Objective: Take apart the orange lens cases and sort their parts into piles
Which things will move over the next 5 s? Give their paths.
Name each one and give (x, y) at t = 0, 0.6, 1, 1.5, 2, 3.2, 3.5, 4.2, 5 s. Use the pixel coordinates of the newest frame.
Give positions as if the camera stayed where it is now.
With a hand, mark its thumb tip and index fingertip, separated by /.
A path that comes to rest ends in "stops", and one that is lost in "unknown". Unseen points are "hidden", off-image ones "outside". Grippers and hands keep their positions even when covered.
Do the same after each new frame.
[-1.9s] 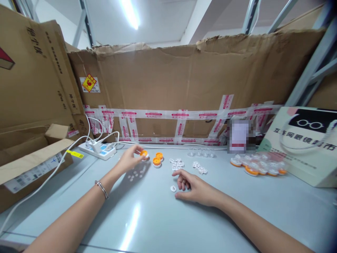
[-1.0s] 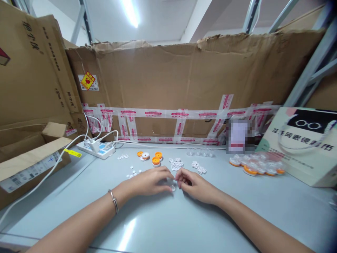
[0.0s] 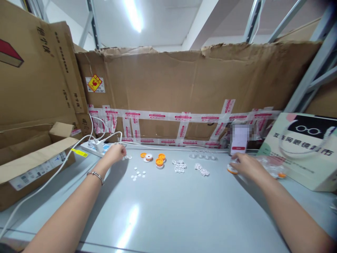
orange lens case base: (232, 170) (198, 194) (182, 193) (180, 191) (179, 192) hidden hidden (179, 197) (179, 197)
clear dome cap: (233, 164) (200, 183) (183, 183) (181, 184) (180, 184) (180, 186) (180, 189) (222, 150) (226, 152)
white round cup insert: hidden (198, 190) (182, 190) (178, 189) (177, 189) (178, 191) stops
left hand: (123, 154)/(125, 155) (133, 153)/(132, 153) (185, 209)/(176, 192) (178, 195)/(176, 191) (179, 197)/(174, 192) (179, 202)/(174, 193) (176, 199)/(175, 196) (180, 201)/(182, 195) (180, 201)/(183, 195)
right hand: (233, 162)/(232, 160) (198, 190)/(197, 188) (174, 187)/(179, 186) (179, 189)/(174, 178) (176, 191)/(179, 182) (173, 192)/(176, 186) (177, 193)/(175, 192) (214, 149)/(221, 149) (220, 152)/(222, 147)

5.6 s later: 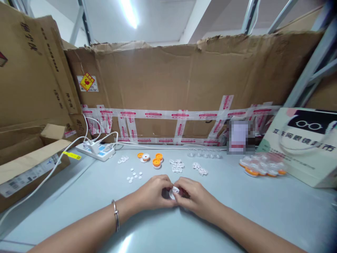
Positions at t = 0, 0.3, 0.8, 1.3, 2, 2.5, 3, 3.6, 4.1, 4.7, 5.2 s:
white lens basket holder: (175, 190) (180, 180) (178, 173) (174, 176) (177, 181) (167, 167) (171, 173) (173, 175) (175, 177) (176, 176) (171, 170)
white perforated basket flap: hidden hidden hidden hidden (178, 181) (184, 169) hidden hidden hidden hidden hidden
white perforated basket flap: hidden hidden hidden hidden hidden hidden hidden hidden (176, 177) (177, 176) (182, 165)
left hand: (176, 202)/(176, 198) (177, 204)/(175, 197) (172, 173)/(176, 167) (173, 178)/(178, 174) (175, 182)/(179, 181) (169, 170)/(170, 166) (171, 172)/(173, 170) (172, 176)/(175, 175) (173, 177)/(176, 178) (172, 178)/(176, 180) (170, 174)/(172, 168)
right hand: (176, 193)/(177, 196) (177, 182)/(176, 186) (175, 176)/(170, 172) (176, 173)/(173, 181) (174, 178)/(173, 186) (181, 169)/(182, 171) (174, 172)/(171, 172) (174, 172)/(171, 175) (177, 173)/(170, 174) (176, 172)/(172, 178) (181, 163)/(180, 162)

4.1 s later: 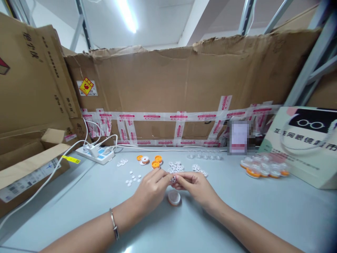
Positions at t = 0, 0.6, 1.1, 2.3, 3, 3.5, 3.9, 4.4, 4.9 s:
white round cup insert: (174, 197) (174, 197) (174, 197) (173, 196) (174, 187) (172, 176) (153, 162) stops
white lens basket holder: (173, 180) (174, 180) (169, 173) hidden hidden hidden hidden hidden hidden
white perforated basket flap: (174, 180) (175, 180) (181, 168) hidden hidden hidden hidden hidden hidden
left hand: (171, 181)/(174, 181) (170, 181)/(174, 183) (168, 178)/(170, 171) (176, 209)/(173, 193) (176, 206)/(174, 190) (168, 180)/(169, 182) (152, 163)/(152, 164) (163, 174)/(166, 173) (173, 195)/(175, 197)
right hand: (174, 176)/(168, 178) (173, 176)/(170, 181) (179, 166)/(179, 164) (173, 208)/(175, 198) (177, 192)/(177, 189) (176, 180)/(174, 175) (178, 175)/(177, 178) (175, 193)/(174, 182) (174, 205)/(174, 197)

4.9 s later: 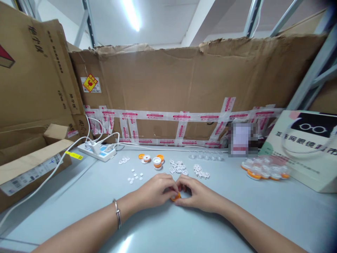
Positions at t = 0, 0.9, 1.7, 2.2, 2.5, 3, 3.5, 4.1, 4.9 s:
orange lens case base: (176, 197) (176, 194) (174, 193) (174, 193) (173, 193) (172, 195) (175, 193) (174, 193) (171, 192)
small white gear: (177, 193) (176, 192) (175, 191) (175, 191) (174, 191) hidden hidden hidden (156, 178)
left hand: (175, 193)/(178, 196) (173, 196)/(171, 197) (171, 194)/(171, 195) (166, 189)/(166, 192) (139, 173)/(141, 178) (171, 190)/(172, 190) (174, 194)/(175, 194) (170, 190)/(171, 195) (155, 181)/(156, 182)
right hand: (177, 203)/(177, 195) (175, 203)/(177, 194) (171, 202)/(176, 194) (172, 198)/(176, 194) (172, 200)/(177, 194) (170, 205)/(177, 194) (169, 204)/(177, 194) (171, 200)/(176, 195) (171, 200)/(174, 194)

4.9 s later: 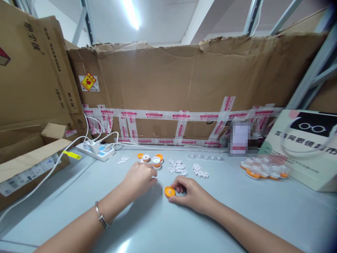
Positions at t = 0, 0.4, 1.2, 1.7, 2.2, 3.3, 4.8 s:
orange lens case base: (170, 192) (171, 190) (170, 184) (176, 170) (176, 171) (176, 173) (136, 158)
white ring gear: (170, 192) (171, 192) (171, 193) (172, 193) (169, 185) (129, 159) hidden
left hand: (154, 180)/(155, 181) (168, 188)/(172, 190) (167, 172)/(168, 178) (170, 190)/(173, 194) (166, 186)/(168, 186) (128, 159)/(129, 160) (135, 159)/(137, 160)
right hand: (171, 199)/(173, 193) (172, 196)/(171, 189) (171, 192)/(169, 183) (177, 175)/(176, 169) (176, 175)/(176, 169) (176, 178)/(175, 170) (269, 134)/(268, 131)

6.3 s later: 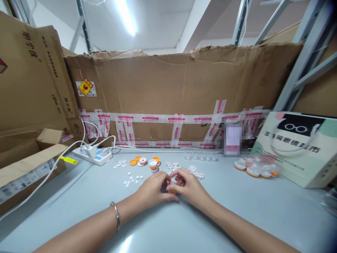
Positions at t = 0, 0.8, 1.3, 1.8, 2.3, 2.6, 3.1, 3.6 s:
clear dome cap: (174, 180) (211, 153) (216, 165) stops
white lens basket holder: (173, 181) (168, 182) (167, 182) (169, 183) (170, 182) (172, 179) (169, 174) (169, 177)
left hand: (179, 201)/(170, 187) (171, 194)/(169, 189) (171, 195)/(168, 190) (171, 192)/(168, 190) (174, 198)/(167, 193) (174, 188)/(172, 180) (168, 178)/(171, 176) (168, 178)/(173, 175)
right hand: (168, 187)/(170, 181) (203, 154)/(208, 151) (214, 158)/(218, 155) (170, 187)/(172, 188) (172, 184)/(176, 192) (172, 180)/(178, 190) (171, 178)/(167, 182) (170, 178)/(165, 180)

